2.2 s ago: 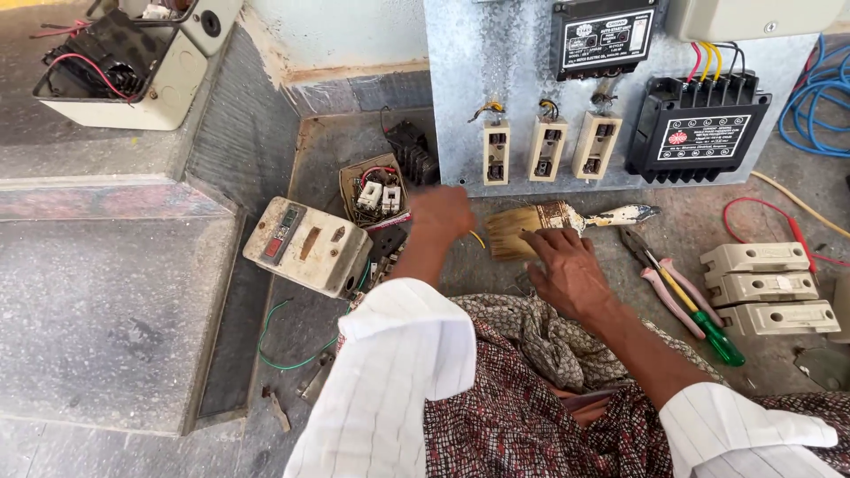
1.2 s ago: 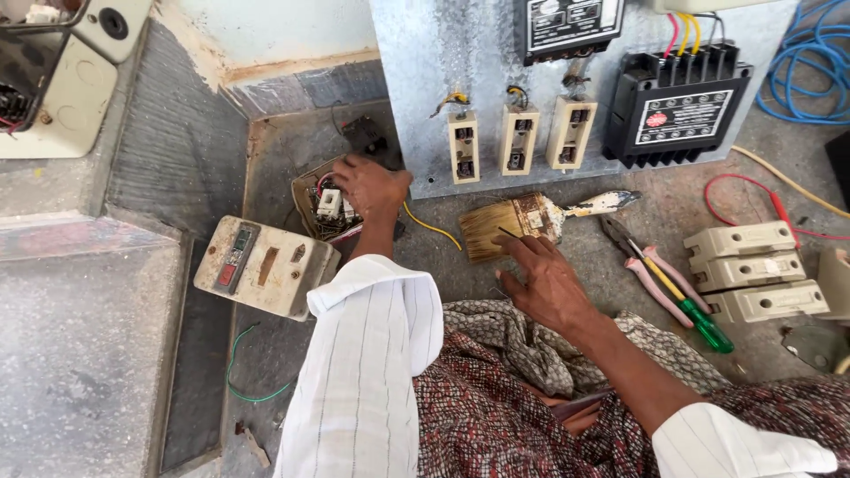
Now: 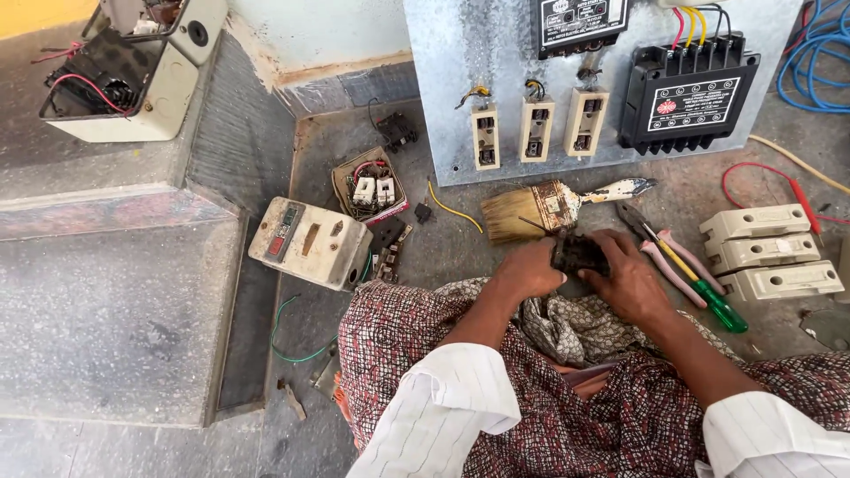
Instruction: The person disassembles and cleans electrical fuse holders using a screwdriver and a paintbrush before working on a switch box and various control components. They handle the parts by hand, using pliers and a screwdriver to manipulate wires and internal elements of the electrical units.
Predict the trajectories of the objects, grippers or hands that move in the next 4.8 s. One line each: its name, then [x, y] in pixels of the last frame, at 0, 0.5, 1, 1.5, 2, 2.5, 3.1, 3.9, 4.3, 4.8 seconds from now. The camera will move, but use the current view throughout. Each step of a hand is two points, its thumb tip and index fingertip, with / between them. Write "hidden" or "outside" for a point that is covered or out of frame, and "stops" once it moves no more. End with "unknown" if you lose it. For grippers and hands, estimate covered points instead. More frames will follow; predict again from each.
left hand: [560, 278]/[553, 254] [521, 276]/[514, 263] [531, 256]/[523, 243] [416, 220]/[398, 217] [419, 238]/[407, 210] [464, 253]/[456, 225] [512, 286]/[506, 273] [389, 259]/[386, 261] [392, 257]/[396, 259] [412, 231]/[418, 223]
right hand: [583, 275]/[591, 234] [571, 280]/[585, 236] [557, 281]/[568, 245] [558, 273]/[565, 247] [555, 271]/[564, 244] [554, 269]/[563, 241] [560, 274]/[564, 250] [398, 262]/[391, 249] [411, 257]/[408, 250] [438, 234]/[432, 227]

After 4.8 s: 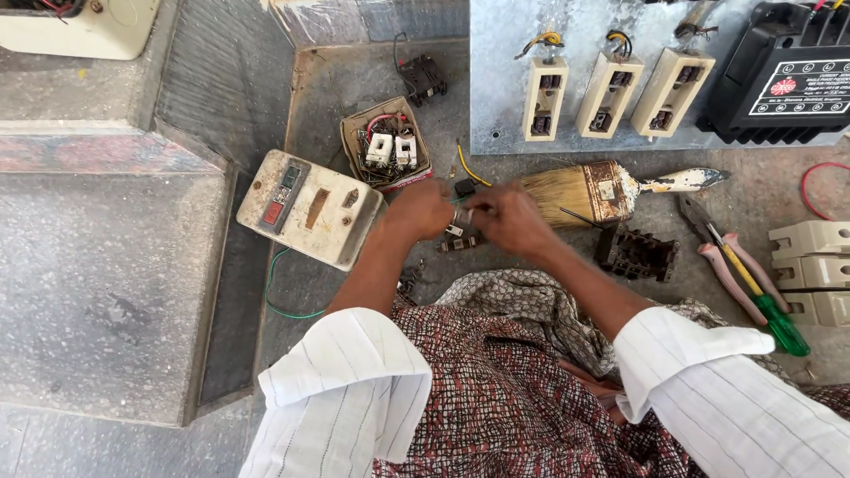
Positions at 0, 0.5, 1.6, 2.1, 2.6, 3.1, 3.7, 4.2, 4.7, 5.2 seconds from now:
grey contact carrier bar: [461, 216] [465, 175] [514, 174] [588, 249] [593, 237] [581, 233] [574, 231] [580, 230] [573, 237] [588, 238]
left hand: [442, 208]/[448, 199] [442, 171]/[446, 170] [491, 177]/[499, 169] [588, 242]/[590, 247] [602, 240]/[594, 242] [586, 233]/[579, 234] [569, 241]/[571, 237] [576, 238]/[579, 233] [568, 239]/[577, 215] [584, 244]/[592, 212]
right hand: [477, 216]/[468, 207] [499, 187]/[482, 182] [552, 171]/[538, 168] [602, 252]/[597, 259] [598, 263]/[588, 255] [592, 254]/[589, 239] [584, 250]/[581, 230] [591, 231]/[587, 227] [614, 227]/[613, 228] [620, 238]/[608, 231]

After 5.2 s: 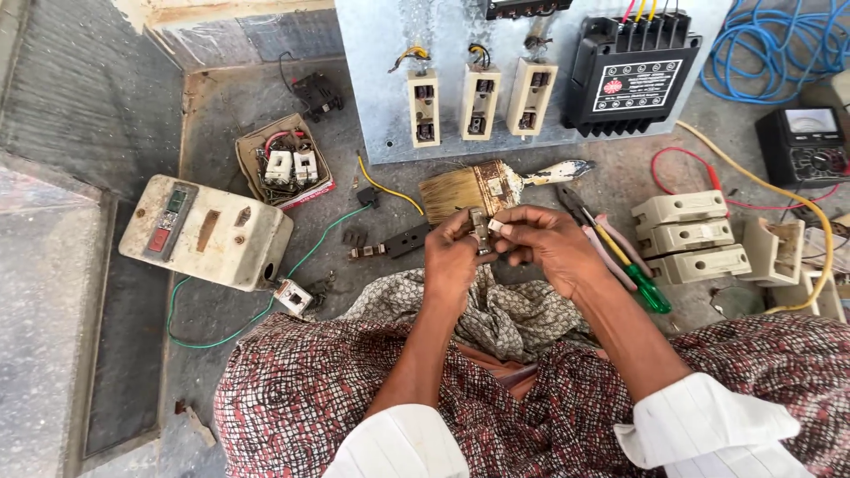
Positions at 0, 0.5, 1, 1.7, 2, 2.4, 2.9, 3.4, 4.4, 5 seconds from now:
grey contact carrier bar: [481, 231] [483, 233] [485, 225] [479, 225] [466, 215] [464, 208] [462, 207] [459, 211] [469, 212] [470, 214]
small slotted metal contact piece: [498, 227] [502, 225] [495, 217] [505, 218] [511, 219] [525, 215] [524, 224] [540, 228] hidden [492, 212]
left hand: [478, 237]/[482, 207] [470, 229]/[477, 210] [482, 229]/[480, 212] [480, 231]/[483, 215] [464, 221]/[469, 211] [451, 211]/[460, 193] [448, 211]/[455, 191] [447, 209]/[457, 194] [457, 211]/[466, 200] [456, 210]/[466, 201]
right hand: [507, 228]/[498, 222] [513, 224]/[505, 218] [502, 218]/[498, 208] [495, 224]/[490, 213] [509, 218]/[497, 202] [527, 210]/[514, 193] [534, 223]/[521, 203] [551, 231]/[536, 204] [520, 211]/[514, 206] [497, 204]/[500, 186]

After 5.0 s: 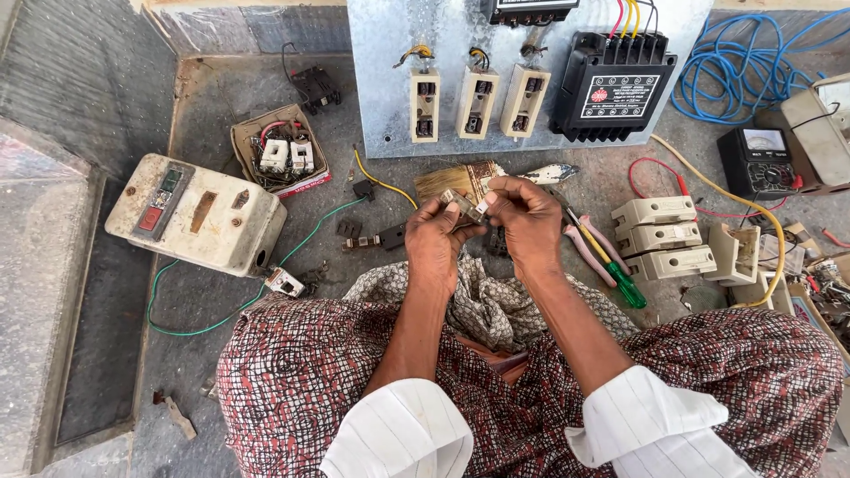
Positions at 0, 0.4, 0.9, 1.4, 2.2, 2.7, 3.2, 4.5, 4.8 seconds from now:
cream switch box with red and green buttons: [194, 215] [194, 215] [194, 215] [194, 215] [194, 215] [194, 215] [194, 215] [181, 201] [186, 209]
grey contact carrier bar: [464, 206] [463, 202] [472, 202] [482, 199] [488, 203] [465, 202] [392, 188] [323, 214] [305, 209]
small slotted metal contact piece: [483, 204] [483, 209] [488, 219] [501, 222] [509, 223] [478, 225] [413, 210] [345, 231] [330, 224]
left hand: [451, 201]/[461, 192] [448, 200]/[457, 191] [456, 199]/[466, 184] [461, 210]/[468, 180] [469, 211]/[476, 199] [447, 203]/[443, 190] [314, 219]/[318, 182] [250, 238]/[240, 193] [252, 238]/[239, 200]
right hand: [489, 198]/[492, 181] [485, 204]/[487, 189] [517, 194]/[508, 184] [500, 208]/[495, 201] [505, 209]/[507, 196] [478, 213]/[480, 195] [409, 197]/[410, 187] [336, 219]/[341, 209] [315, 211]/[314, 213]

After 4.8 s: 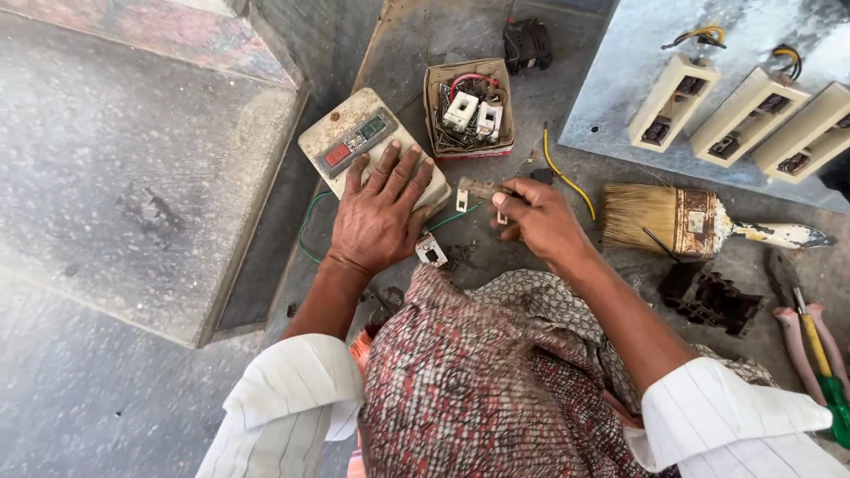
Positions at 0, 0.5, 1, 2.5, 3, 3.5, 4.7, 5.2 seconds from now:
grey contact carrier bar: [482, 190] [481, 208] hidden hidden hidden hidden hidden hidden
small slotted metal contact piece: [503, 215] hidden hidden hidden hidden hidden [532, 250] [526, 261]
white square coil bobbin: [429, 251] [429, 251] [432, 245] [472, 248] [474, 238] [478, 233] [492, 227] [492, 227]
left hand: [425, 208]/[427, 164] [430, 197]/[435, 149] [433, 199]/[437, 152] [429, 211]/[460, 171] [425, 265]/[428, 262] [423, 266]/[426, 257] [438, 287]/[436, 267] [472, 247]/[483, 245]
right hand: [494, 196]/[489, 196] [498, 203]/[482, 200] [443, 255]/[460, 244] [478, 258]/[469, 236] [488, 258]/[485, 228] [488, 255]/[485, 234] [538, 253]/[539, 250] [527, 263]/[531, 258]

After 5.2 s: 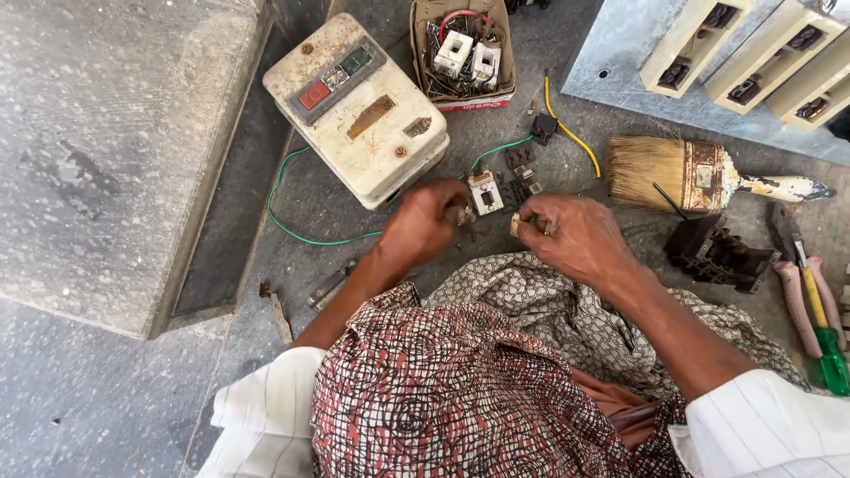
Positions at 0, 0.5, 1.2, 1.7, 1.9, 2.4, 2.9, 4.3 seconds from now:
metal mounting plate: [329, 288] [329, 288] [329, 288] [329, 288] [338, 286] [361, 282] [384, 253] hidden
left hand: [458, 210]/[470, 209] [395, 229]/[400, 213] [380, 287]/[387, 257] [384, 228]/[387, 207] [334, 251]/[338, 233] [324, 293]/[333, 258] [286, 299]/[269, 276] [396, 234]/[401, 221]
right hand: [519, 229]/[522, 223] [489, 231]/[496, 217] [440, 284]/[423, 267] [443, 232]/[437, 211] [419, 248]/[412, 226] [360, 294]/[325, 255] [391, 274]/[382, 216] [422, 232]/[419, 212]

